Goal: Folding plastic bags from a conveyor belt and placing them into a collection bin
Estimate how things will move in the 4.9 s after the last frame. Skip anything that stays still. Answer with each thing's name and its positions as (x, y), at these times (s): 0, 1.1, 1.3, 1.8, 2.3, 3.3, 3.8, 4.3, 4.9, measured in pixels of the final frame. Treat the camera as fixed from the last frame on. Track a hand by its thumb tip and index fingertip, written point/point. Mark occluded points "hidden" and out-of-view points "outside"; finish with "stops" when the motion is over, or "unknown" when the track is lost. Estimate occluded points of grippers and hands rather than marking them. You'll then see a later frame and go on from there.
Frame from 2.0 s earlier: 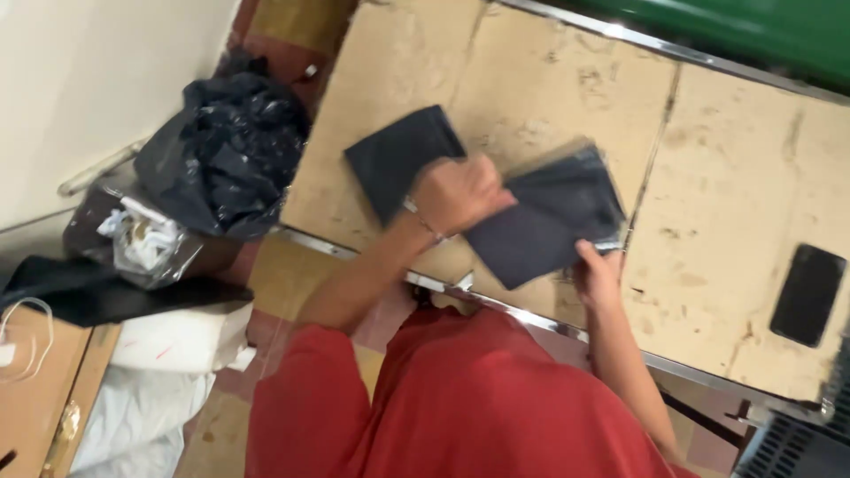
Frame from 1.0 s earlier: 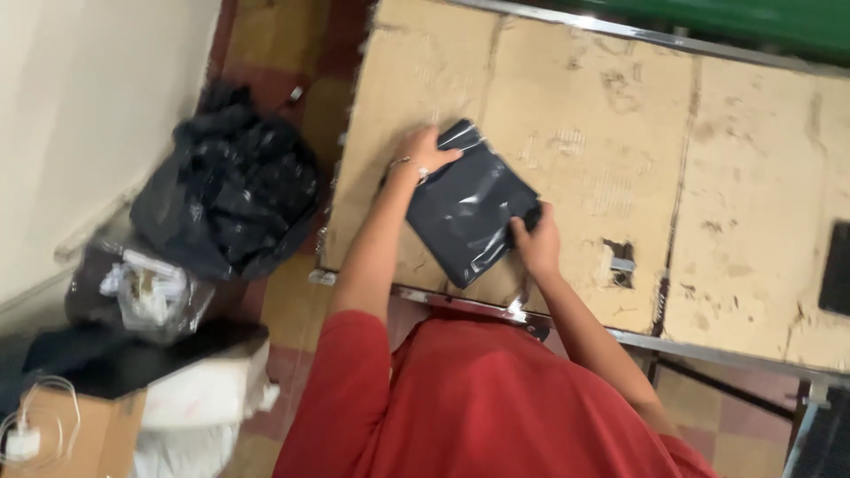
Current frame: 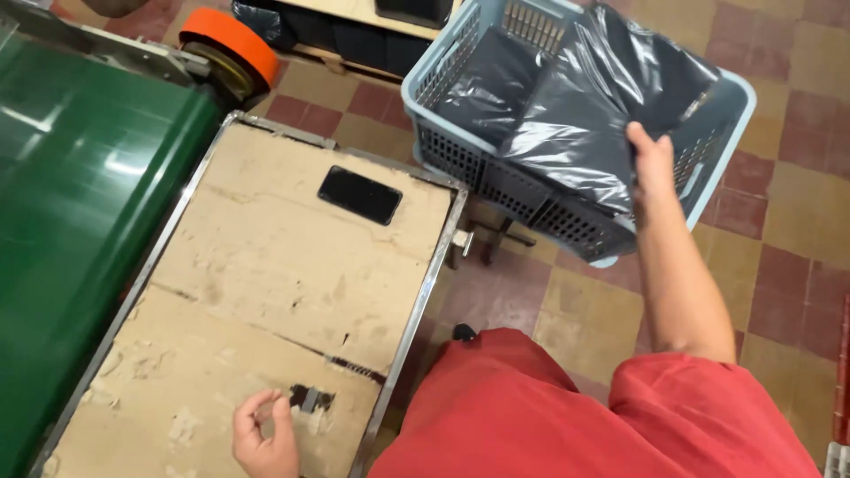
black plastic bag: hidden hidden hidden hidden outside outside outside (133, 475) outside
left hand: (277, 398)/(270, 394) (245, 426)/(246, 423) (199, 443)/(201, 440) (125, 446)/(134, 445) outside/(52, 459) outside outside outside outside
right hand: (624, 127)/(629, 119) (547, 159)/(565, 139) (358, 230)/(359, 200) (221, 281)/(227, 273) (151, 248)/(154, 258) (236, 445)/(230, 433) (206, 399)/(212, 373) (262, 410)/(241, 381) (298, 397)/(289, 388)

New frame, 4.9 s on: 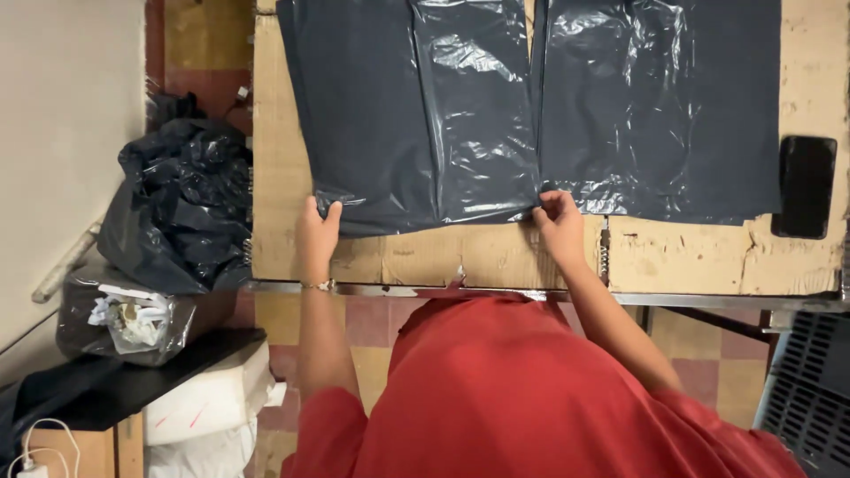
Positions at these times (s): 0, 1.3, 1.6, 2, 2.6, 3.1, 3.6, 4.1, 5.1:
black plastic bag: (418, 113) (428, 110) (428, 108) (431, 107) (430, 152) (420, 171) (424, 176) (429, 237) (385, 212)
black plastic bag: (660, 109) (660, 109) (660, 109) (660, 109) (660, 109) (660, 109) (660, 109) (660, 109) (805, 68)
left hand: (337, 202)/(320, 203) (376, 183)/(355, 164) (391, 172)/(353, 133) (417, 118)/(399, 93) (292, 95)/(341, 94) (408, 144)/(390, 110) (377, 242)/(343, 196) (417, 266)/(411, 261) (611, 220)/(618, 171)
right hand: (535, 209)/(542, 196) (495, 204)/(503, 169) (477, 173)/(491, 130) (490, 39)/outside (503, 150)/(501, 150) (431, 177)/(431, 135) (474, 174)/(483, 137) (436, 298)/(425, 288) (705, 129)/(772, 109)

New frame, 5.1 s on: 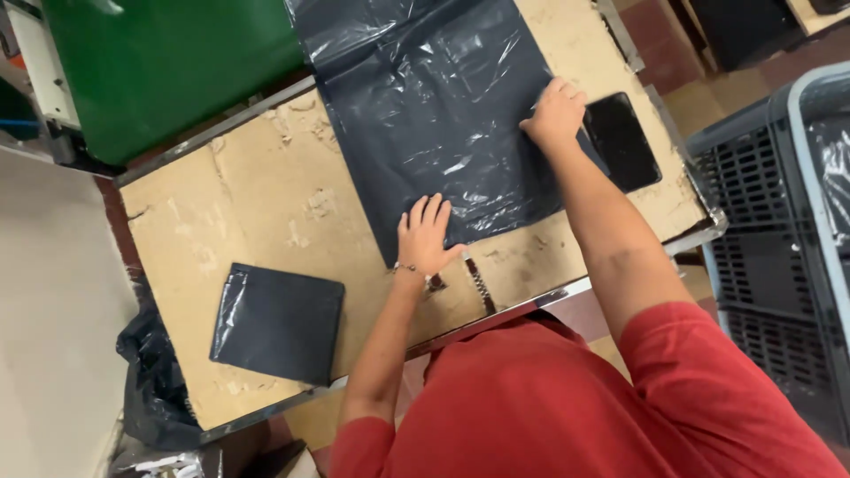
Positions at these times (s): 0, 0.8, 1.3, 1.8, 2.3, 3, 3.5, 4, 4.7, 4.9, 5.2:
black plastic bag: (438, 113) (445, 107) (436, 104) (447, 88) (507, 256) (430, 154) (427, 133) (446, 161) (453, 184) (461, 185) (494, 222)
left hand: (465, 246)/(446, 204) (464, 219)/(463, 221) (469, 235)/(460, 218) (438, 247)/(429, 221) outside (335, 157)/(325, 160) (432, 139)/(400, 111) (350, 159)/(385, 147) (423, 264)/(399, 240) (442, 278)/(438, 280) (478, 221)/(480, 232)
right hand: (519, 125)/(559, 86) (525, 111)/(555, 88) (519, 133)/(548, 111) (529, 92)/(545, 37) (709, 246)/(686, 238) (473, 45)/(478, 42) (439, 12)/outside (497, 70)/(493, 53) (555, 208)/(529, 177) (481, 268)/(449, 226) (514, 295)/(498, 273)

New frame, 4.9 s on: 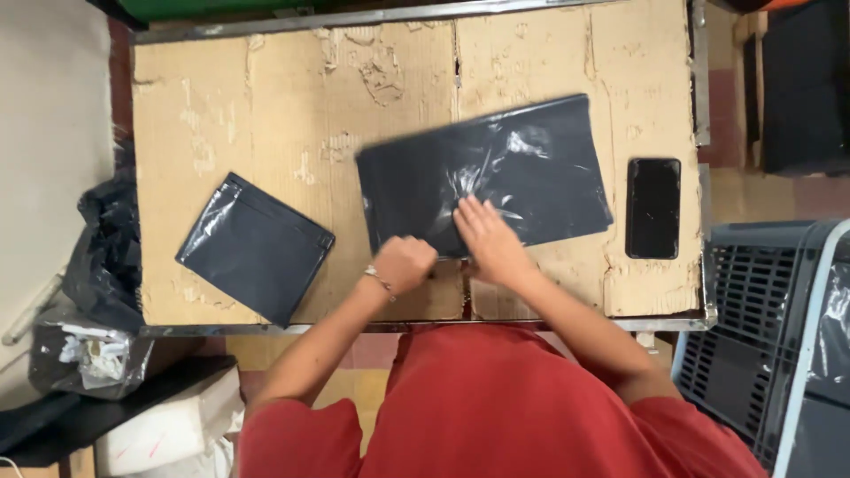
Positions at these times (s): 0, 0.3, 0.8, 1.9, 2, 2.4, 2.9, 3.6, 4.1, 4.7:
black plastic bag: (485, 179) (503, 226) (530, 192) (300, 229) (293, 222) (296, 232) (426, 290) (848, 318) outside outside
left hand: (432, 261)/(426, 262) (487, 220)/(485, 231) (466, 160)/(444, 157) (235, 207)/(205, 194) (245, 216)/(204, 193) (251, 206)/(226, 187) (391, 324)/(375, 304) (479, 243)/(477, 218) (502, 245)/(493, 221) (347, 127)/(344, 124)
right hand: (472, 266)/(458, 215) (495, 305)/(487, 277) (566, 232)/(549, 234) (305, 279)/(301, 247) (279, 308)/(258, 283) (263, 333)/(252, 293) (482, 293)/(474, 281) outside (801, 272)/outside (592, 120)/(591, 112)

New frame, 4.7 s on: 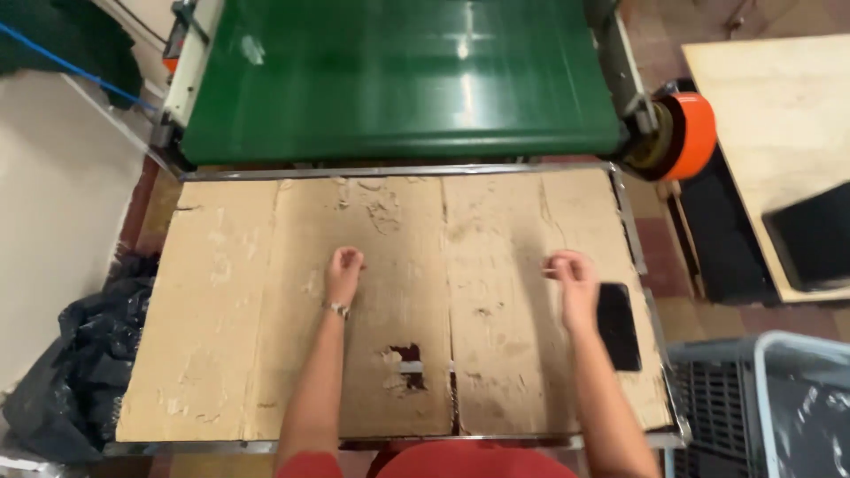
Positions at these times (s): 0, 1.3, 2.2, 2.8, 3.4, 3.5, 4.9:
black plastic bag: hidden (279, 149) (236, 331) (299, 273) (285, 293) (287, 291) (283, 349)
black plastic bag: hidden (471, 142) (478, 188) stops
left hand: (362, 253)/(359, 250) (273, 231)/(282, 251) (151, 305)/(142, 284) (215, 370)/(207, 374) (267, 346)/(247, 326) (304, 332)/(286, 302) (301, 341)/(289, 308)
right hand: (562, 258)/(560, 252) (478, 250)/(475, 252) (382, 345)/(383, 335) (397, 332)/(418, 313) (367, 270)/(375, 243) (359, 231)/(367, 202) (261, 340)/(273, 301)

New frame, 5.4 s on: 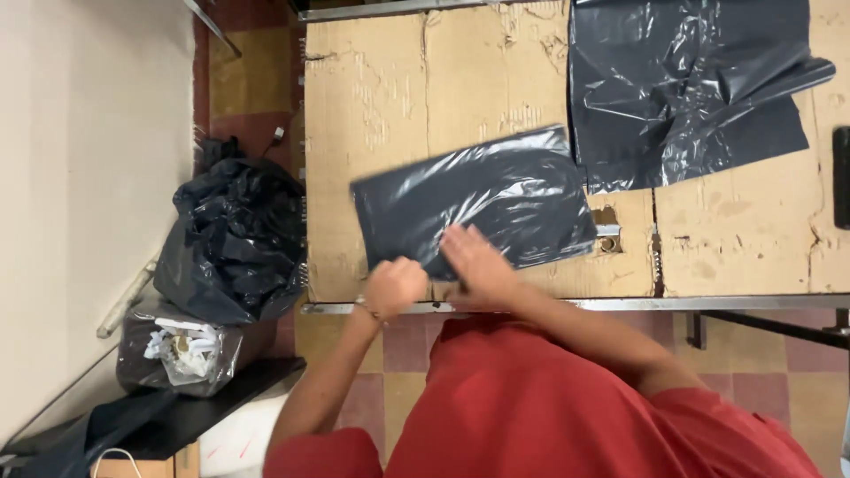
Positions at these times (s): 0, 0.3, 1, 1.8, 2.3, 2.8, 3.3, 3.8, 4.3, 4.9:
black plastic bag: (474, 206) (480, 247) (454, 214) stops
black plastic bag: (691, 90) (691, 90) (691, 90) (701, 19) (760, 34) (709, 72) (780, 62) outside (664, 130) (670, 115)
left hand: (428, 290)/(417, 287) (451, 241)/(460, 255) (407, 191)/(388, 189) (655, 122)/(635, 124) (719, 174)/(737, 157) (699, 213)/(700, 213) (616, 196)/(616, 177) outside (544, 68)/(545, 75) (700, 152)/(701, 121)
right hand: (450, 290)/(444, 241) (485, 318)/(463, 308) (646, 204)/(640, 203) (828, 52)/(793, 64) (792, 142)/(786, 127) (761, 178)/(797, 147) outside outside (776, 42)/(785, 38) (733, 47)/(771, 26)

